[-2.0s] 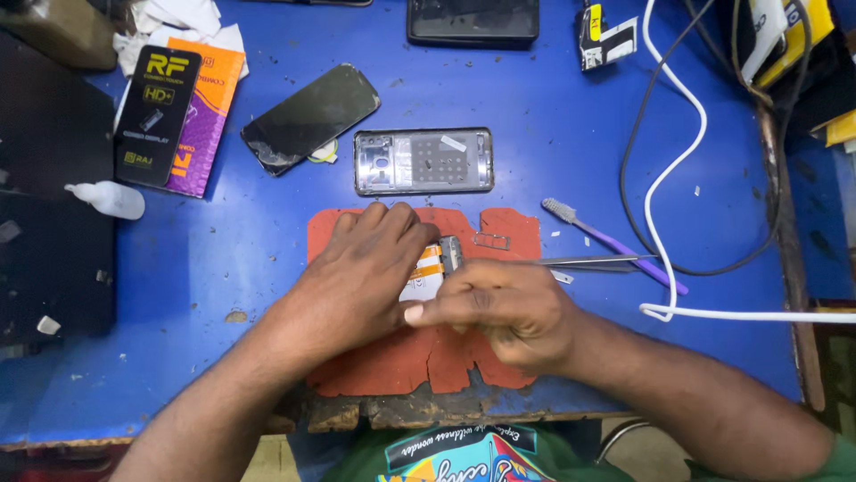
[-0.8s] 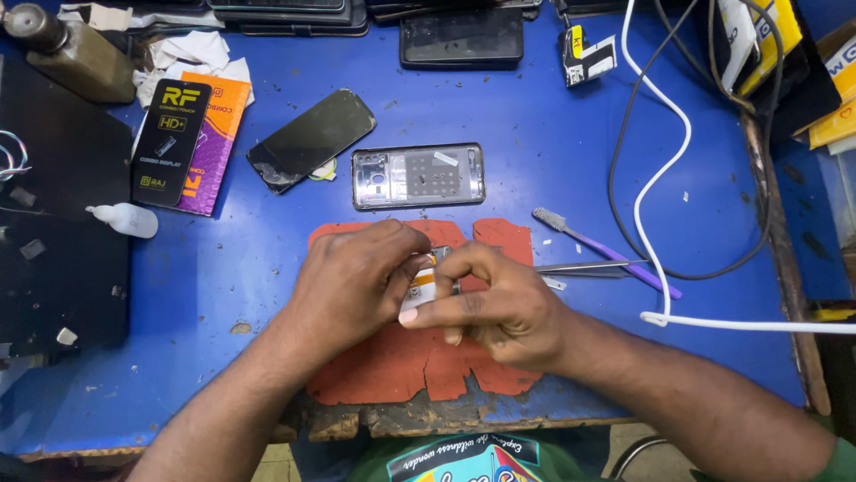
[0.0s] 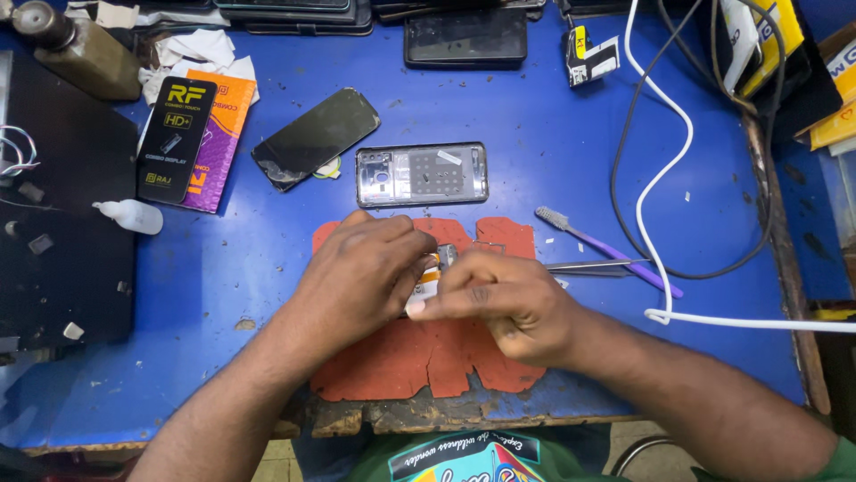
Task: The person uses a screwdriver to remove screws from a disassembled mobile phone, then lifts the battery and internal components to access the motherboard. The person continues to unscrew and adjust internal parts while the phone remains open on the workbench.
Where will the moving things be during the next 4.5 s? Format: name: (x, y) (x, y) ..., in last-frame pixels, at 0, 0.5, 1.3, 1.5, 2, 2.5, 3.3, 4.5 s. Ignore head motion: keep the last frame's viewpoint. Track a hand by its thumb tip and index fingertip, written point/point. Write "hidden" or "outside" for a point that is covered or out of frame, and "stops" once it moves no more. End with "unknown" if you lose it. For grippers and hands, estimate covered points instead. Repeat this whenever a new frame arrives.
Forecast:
opened phone with battery and orange flex cables: (423, 283) (426, 280) (424, 292) (422, 287) (404, 286) (405, 287) (418, 292) (417, 294)
left hand: (417, 271)/(427, 255) (423, 279)/(424, 266) (419, 290)/(435, 274) (428, 305)/(447, 280) (413, 259)/(417, 250) (413, 261)/(418, 253) (427, 289)/(425, 274) (424, 282)/(431, 276)
right hand: (485, 307)/(420, 310) (472, 301)/(411, 307) (477, 295)/(423, 285) (482, 287)/(440, 266) (475, 278)/(437, 251) (471, 281)/(439, 256) (482, 299)/(435, 297) (496, 297)/(428, 295)

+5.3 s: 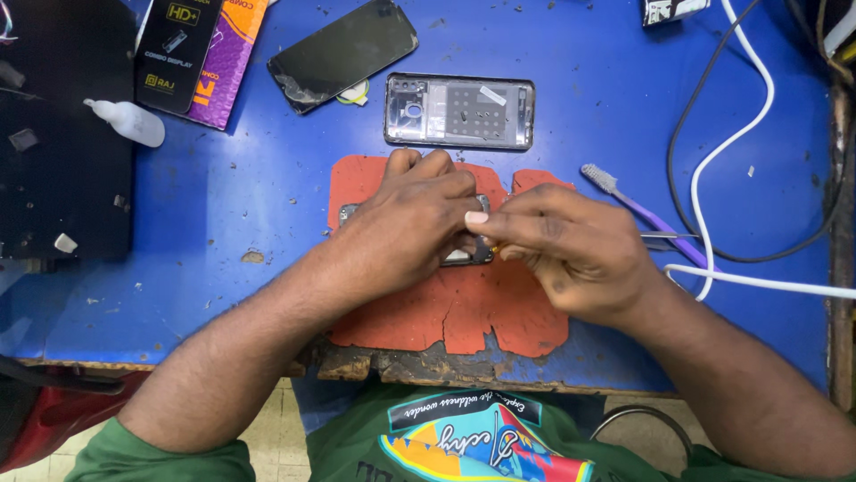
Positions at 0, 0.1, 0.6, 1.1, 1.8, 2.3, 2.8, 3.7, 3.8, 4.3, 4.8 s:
opened phone with battery and orange flex cables: (452, 249) (452, 249) (442, 233) (442, 233) (464, 211) (477, 216) (478, 219) (479, 228) (478, 227) (475, 222) (468, 225)
gold precision screwdriver: (495, 248) (497, 245) (608, 140) (611, 115) (606, 166) stops
small black plastic speaker cover: (483, 240) (483, 240) (483, 240) (483, 240) (472, 207) (482, 213) (481, 216) (484, 227) (482, 227) (498, 220) (518, 192)
left hand: (471, 242)/(474, 228) (475, 252)/(480, 231) (483, 148)/(487, 146) (477, 181)/(459, 169) (447, 218)/(447, 178) (447, 232)/(452, 212) (443, 236)/(453, 213) (447, 235)/(452, 224) (445, 233)/(455, 224) (440, 233)/(452, 213) (454, 226)/(448, 209)
right hand: (525, 244)/(479, 218) (532, 241)/(486, 209) (605, 141)/(612, 81) (614, 135)/(623, 68) (517, 218)/(530, 191) (489, 230)/(514, 206) (486, 237)/(513, 211) (532, 234)/(517, 220) (529, 231)/(512, 220) (502, 235)/(496, 201) (522, 217)/(482, 207)

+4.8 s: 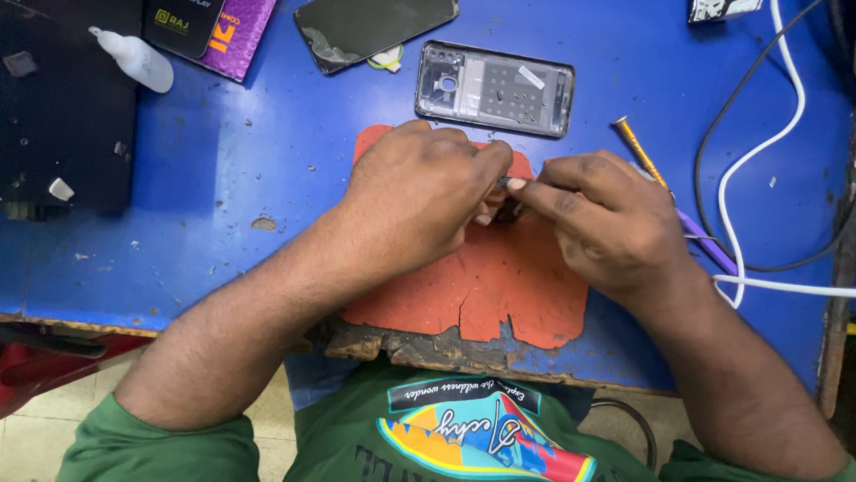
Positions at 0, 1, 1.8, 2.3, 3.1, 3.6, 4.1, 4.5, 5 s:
opened phone with battery and orange flex cables: (498, 198) (486, 174) (495, 164) (513, 163) (506, 163) (503, 167) (508, 153) (530, 143) (531, 147)
small black plastic speaker cover: (561, 167) (612, 105) (559, 96) stops
left hand: (481, 199)/(479, 180) (474, 179)/(473, 145) (499, 172)/(491, 131) (518, 185)/(511, 145) (489, 178)/(512, 134) (492, 182)/(510, 130) (510, 169)/(536, 88) (512, 178)/(519, 162) (517, 185)/(519, 167)
right hand: (555, 195)/(520, 180) (638, 114)/(661, 110) (599, 130)/(610, 123) (554, 168)/(566, 160) (534, 220)/(531, 211) (563, 172)/(570, 152) (544, 187)/(547, 177) (545, 187)/(555, 166) (544, 184)/(571, 158)

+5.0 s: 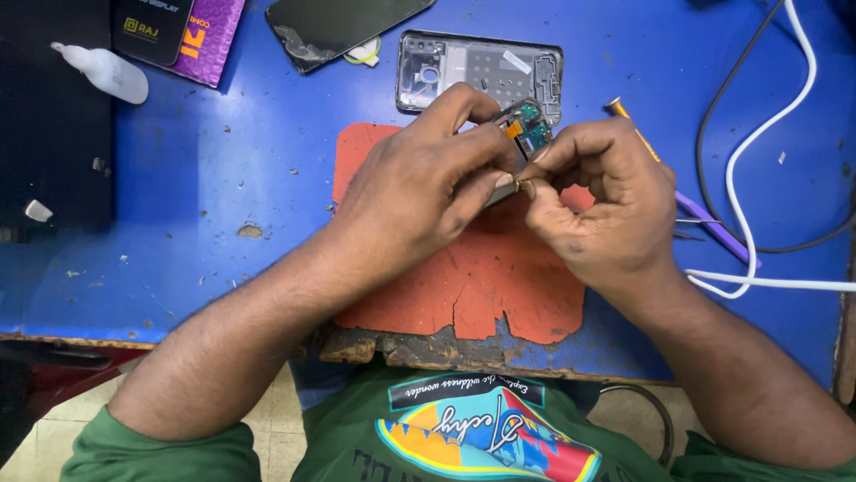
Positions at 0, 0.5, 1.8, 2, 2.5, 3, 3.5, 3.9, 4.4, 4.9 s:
opened phone with battery and orange flex cables: (514, 143) (482, 168) (423, 208) (429, 209) (435, 212) (464, 216) (481, 214) stops
gold precision screwdriver: (635, 131) (635, 131) (692, 80) (672, 93) (601, 138) (591, 176) (569, 208) (557, 260) (582, 251) (550, 263)
tiny white and orange sticker: (519, 181) (650, 103) hidden hidden (747, 62) stops
left hand: (500, 183)/(502, 165) (490, 159)/(504, 112) (399, 254)/(360, 147) (393, 264)/(352, 165) (418, 251)/(413, 181) (474, 166)/(475, 163) (486, 255)/(492, 178) (484, 256)/(494, 171) stops
right hand: (532, 180)/(557, 152) (688, 104)/(654, 78) (709, 77)/(721, 61) (692, 89)/(721, 62) (604, 142)/(636, 97) (577, 163)/(550, 126) (532, 226)/(501, 193) (526, 278)/(510, 211) (544, 263)/(525, 204) (509, 277)/(510, 199)

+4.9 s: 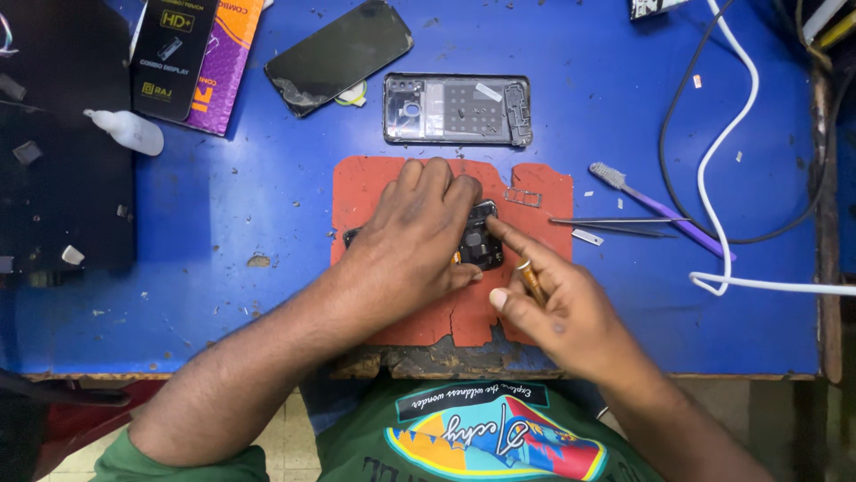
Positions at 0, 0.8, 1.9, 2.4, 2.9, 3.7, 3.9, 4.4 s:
gold precision screwdriver: (532, 283) (543, 266) (541, 262) (565, 254) (533, 257) (528, 225) (563, 212) (571, 227)
right hand: (495, 298)/(492, 224) (509, 278)/(497, 224) (514, 275)/(497, 228) (532, 256)/(515, 245) (520, 260)/(503, 228) (509, 234)/(506, 223) (536, 215)/(525, 221) (560, 226)/(557, 221)

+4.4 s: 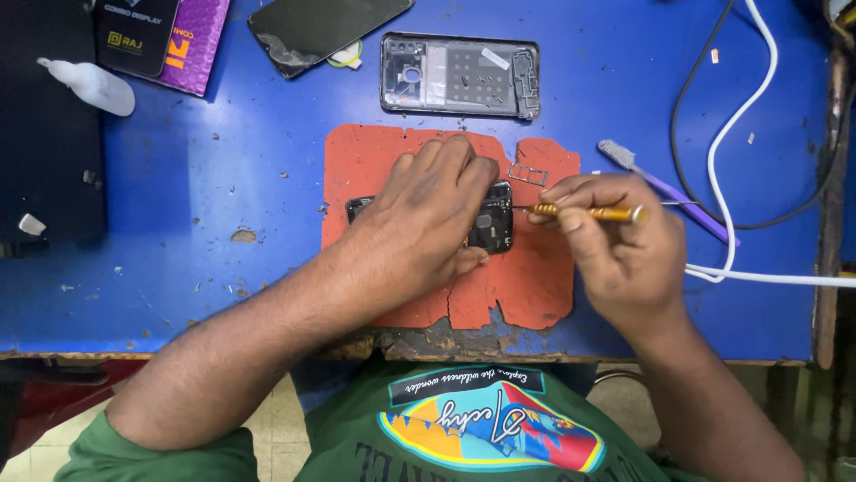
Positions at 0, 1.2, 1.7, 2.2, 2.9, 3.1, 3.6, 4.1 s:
gold precision screwdriver: (583, 212) (575, 246) (546, 268) (532, 264) (572, 243) (570, 235) (542, 278) (518, 282)
right hand: (572, 210)/(569, 205) (552, 245)/(546, 227) (542, 273)/(527, 254) (532, 273)/(512, 258) (547, 245)/(547, 232) (547, 239)/(548, 225) (529, 277)/(521, 265) (513, 297)/(508, 278)

